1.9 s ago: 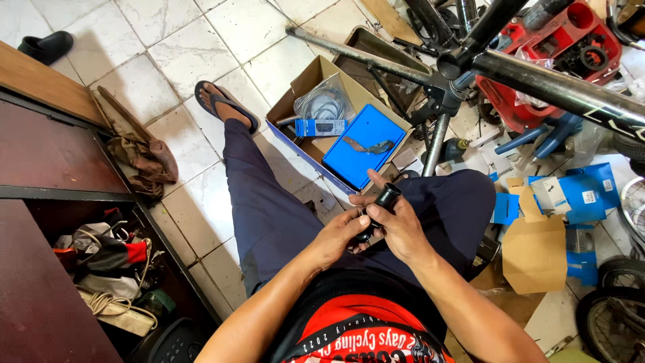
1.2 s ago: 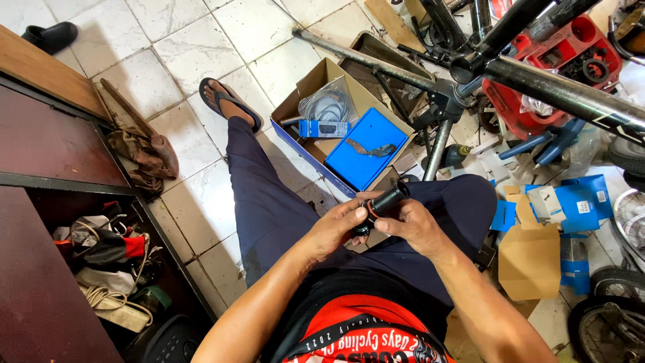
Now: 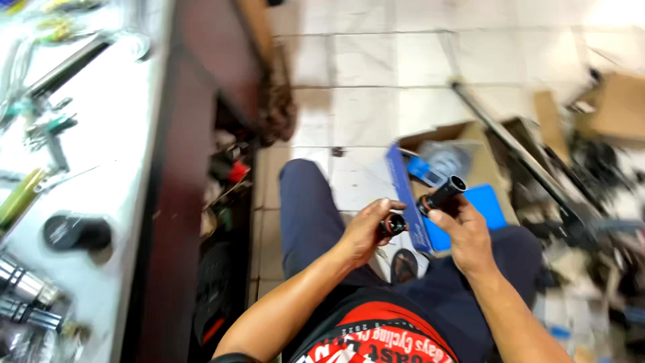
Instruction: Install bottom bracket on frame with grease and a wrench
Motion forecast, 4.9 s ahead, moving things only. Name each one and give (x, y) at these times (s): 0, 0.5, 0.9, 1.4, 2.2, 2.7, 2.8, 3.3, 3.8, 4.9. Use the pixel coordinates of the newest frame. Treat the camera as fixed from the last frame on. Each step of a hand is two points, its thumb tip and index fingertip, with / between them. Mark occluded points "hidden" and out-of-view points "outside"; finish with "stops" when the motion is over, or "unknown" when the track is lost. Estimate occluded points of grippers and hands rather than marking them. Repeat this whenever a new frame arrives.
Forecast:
black bottom bracket cup with long sleeve: (441, 195) (277, 187) (133, 188) (99, 181) stops
short black bottom bracket cup: (393, 224) (241, 232) (102, 267) stops
left hand: (388, 201)/(403, 204) (241, 230)/(234, 217) (118, 257)/(84, 260) (105, 273)/(52, 272) unknown
right hand: (430, 213)/(435, 193) (277, 209)/(272, 185) (137, 210)/(134, 181) (104, 210)/(97, 148) (236, 249)/(221, 234) (306, 224)/(304, 214) (306, 226)/(304, 216) (306, 231)/(304, 219) (280, 254)/(273, 247) outside

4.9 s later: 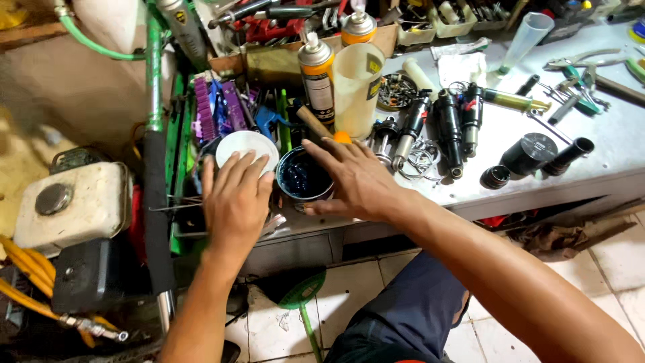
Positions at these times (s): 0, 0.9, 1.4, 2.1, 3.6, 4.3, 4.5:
purple grease tub: (304, 177) (526, 286) outside outside outside outside outside
round white tub lid: (247, 155) (307, 159) hidden hidden hidden hidden hidden
left hand: (271, 173)/(265, 159) (474, 234)/(518, 267) outside outside outside outside outside
right hand: (305, 215)/(305, 141) (507, 316)/(586, 271) outside outside outside outside outside

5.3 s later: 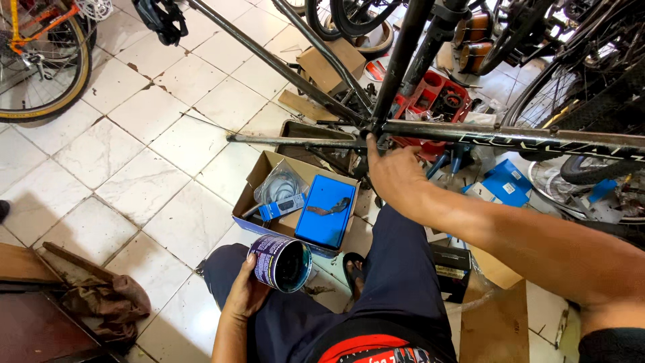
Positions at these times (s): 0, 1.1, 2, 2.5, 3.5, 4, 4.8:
purple grease tub: (279, 263) (280, 268) (279, 268) (280, 250) (275, 238) (245, 271) (252, 273)
left hand: (253, 255)/(273, 247) (252, 261)/(274, 252) (253, 262)/(271, 253) (243, 249)/(268, 232) (247, 240)/(260, 222) (218, 269)/(237, 253) (226, 270)/(244, 255)
right hand: (385, 168)/(367, 140) (394, 153)/(375, 134) (346, 172)/(368, 134) (335, 259)/(313, 246) (336, 258)/(317, 238) (363, 163)/(363, 143) (352, 161)/(357, 140)

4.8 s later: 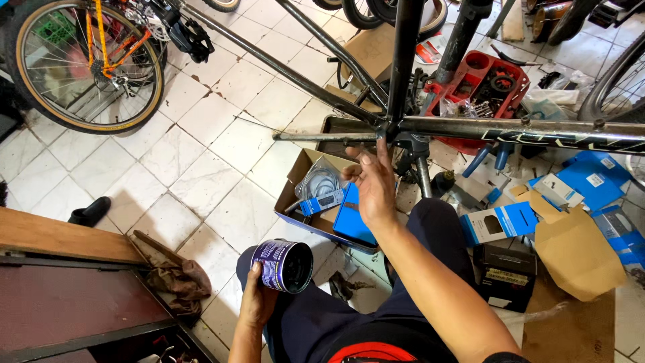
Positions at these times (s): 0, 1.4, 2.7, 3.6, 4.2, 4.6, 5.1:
purple grease tub: (282, 266) (278, 268) (305, 245) (302, 243) (322, 225) (318, 228) (317, 223)
left hand: (257, 262)/(276, 249) (249, 268)/(271, 248) (281, 240)/(297, 233) (276, 241)/(294, 232) (300, 231)/(303, 202) (291, 235)/(298, 210) (288, 227)/(302, 213)
right hand: (367, 160)/(377, 137) (415, 160)/(415, 156) (407, 83)/(400, 105) (428, 128)/(410, 127) (363, 239)/(365, 233) (353, 267)/(347, 264) (371, 256)/(351, 248)

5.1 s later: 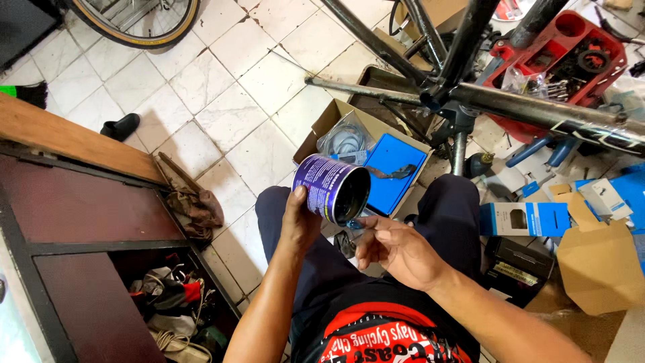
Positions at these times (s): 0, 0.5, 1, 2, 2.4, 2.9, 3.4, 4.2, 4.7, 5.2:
purple grease tub: (332, 189) (298, 217) (307, 216) (312, 217) (312, 217) (314, 217) stops
left hand: (301, 188)/(318, 175) (275, 210)/(293, 197) (283, 209)/(298, 200) (290, 210)/(303, 199) (290, 210)/(304, 202) (292, 210)/(307, 206) (295, 209)/(309, 205) (299, 208)/(311, 203) stops
right hand: (381, 235)/(362, 223) (513, 58)/(483, 74) (482, 44)/(452, 87) (489, 68)/(456, 92) (498, 51)/(470, 82) (459, 105)/(447, 92) (467, 104)/(446, 95) (461, 91)/(447, 90) (492, 57)/(468, 74) (494, 50)/(465, 83)

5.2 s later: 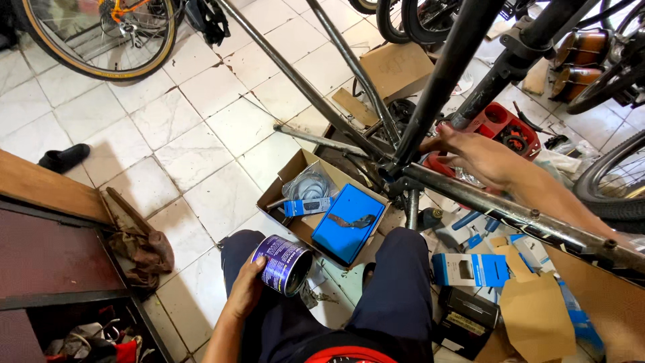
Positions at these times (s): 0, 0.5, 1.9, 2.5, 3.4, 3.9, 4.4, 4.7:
purple grease tub: (281, 264) (279, 263) (155, 351) outside outside hidden hidden hidden
left hand: (263, 258)/(276, 246) (258, 258)/(273, 246) outside/(151, 349) outside unknown
right hand: (439, 128)/(417, 150) (433, 148)/(416, 155) outside/(195, 300) outside (272, 196)/(269, 179) (335, 253)/(337, 251) (405, 208)/(412, 208) (424, 221)/(429, 212)

